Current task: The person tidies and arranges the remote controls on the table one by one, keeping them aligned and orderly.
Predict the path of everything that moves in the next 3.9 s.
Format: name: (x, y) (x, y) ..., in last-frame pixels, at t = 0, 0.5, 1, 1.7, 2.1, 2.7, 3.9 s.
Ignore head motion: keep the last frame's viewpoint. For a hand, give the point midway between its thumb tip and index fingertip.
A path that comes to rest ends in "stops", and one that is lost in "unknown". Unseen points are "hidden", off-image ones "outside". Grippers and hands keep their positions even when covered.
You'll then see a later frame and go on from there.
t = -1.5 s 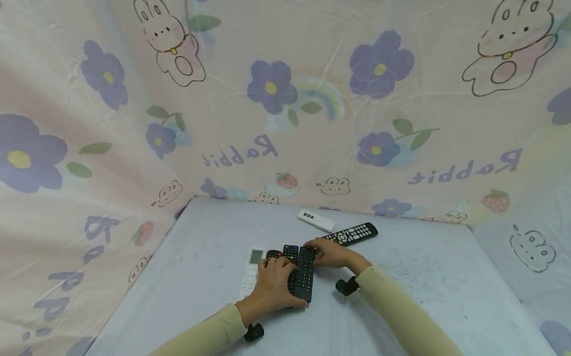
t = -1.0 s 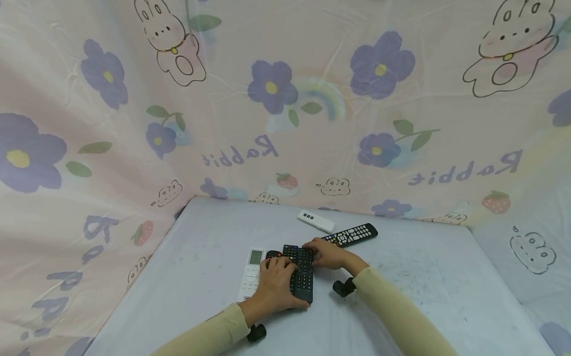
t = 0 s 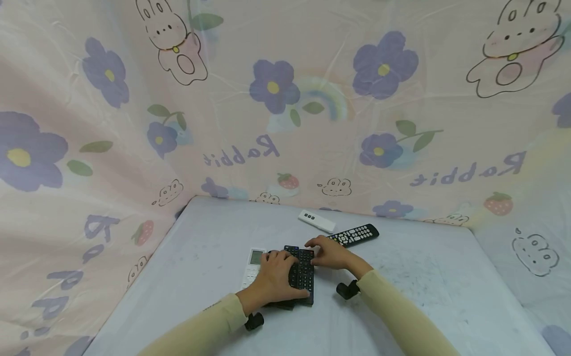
left hand: (305, 278) (299, 238) (302, 217) (306, 215) stops
right hand: (311, 256) (324, 238) (331, 226) stops

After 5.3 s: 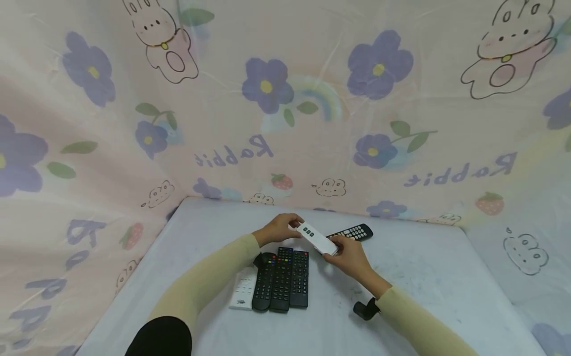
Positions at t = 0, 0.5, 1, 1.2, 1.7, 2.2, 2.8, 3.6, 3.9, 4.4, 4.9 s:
small white remote: (317, 238) (318, 246) (319, 251) (321, 256) (323, 263) (322, 269) (319, 274) stops
left hand: (306, 231) (309, 236) (310, 240) (313, 243) (319, 247) (320, 254) (319, 259) (318, 261) (318, 261) (317, 260) (320, 247)
right hand: (328, 249) (328, 257) (329, 265) (330, 270) (332, 280) (331, 289) (328, 293) (326, 294) (326, 293) (326, 293) (343, 268)

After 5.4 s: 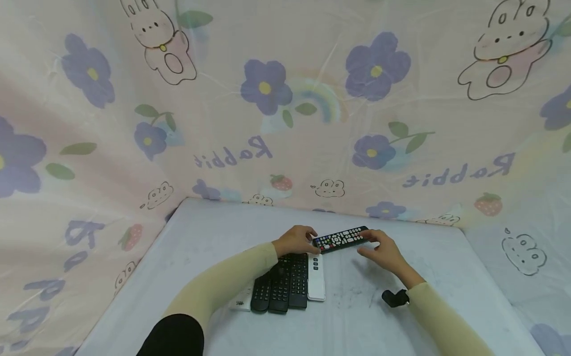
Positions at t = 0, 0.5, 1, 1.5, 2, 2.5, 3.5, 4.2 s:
left hand: (322, 246) (325, 248) (324, 247) (325, 249) (326, 247) (328, 240) (321, 233) (319, 231)
right hand: (363, 243) (371, 236) (367, 236) (368, 236) (370, 234) (374, 233) (372, 249) (364, 268)

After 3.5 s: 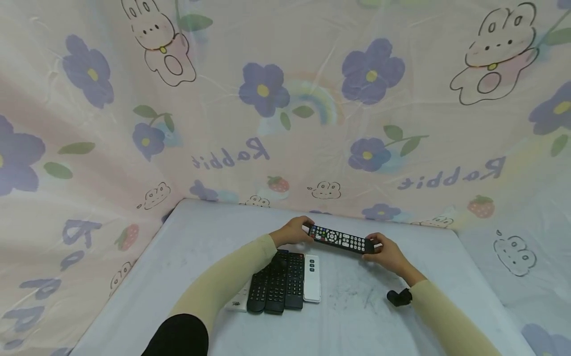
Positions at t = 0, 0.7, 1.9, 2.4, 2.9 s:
black remote with white buttons: (341, 240) (339, 249) (337, 268) (333, 273) (331, 277)
left hand: (317, 234) (315, 232) (327, 240) (326, 245) (327, 250)
right hand: (368, 250) (359, 269) (344, 293) (339, 299) (337, 304)

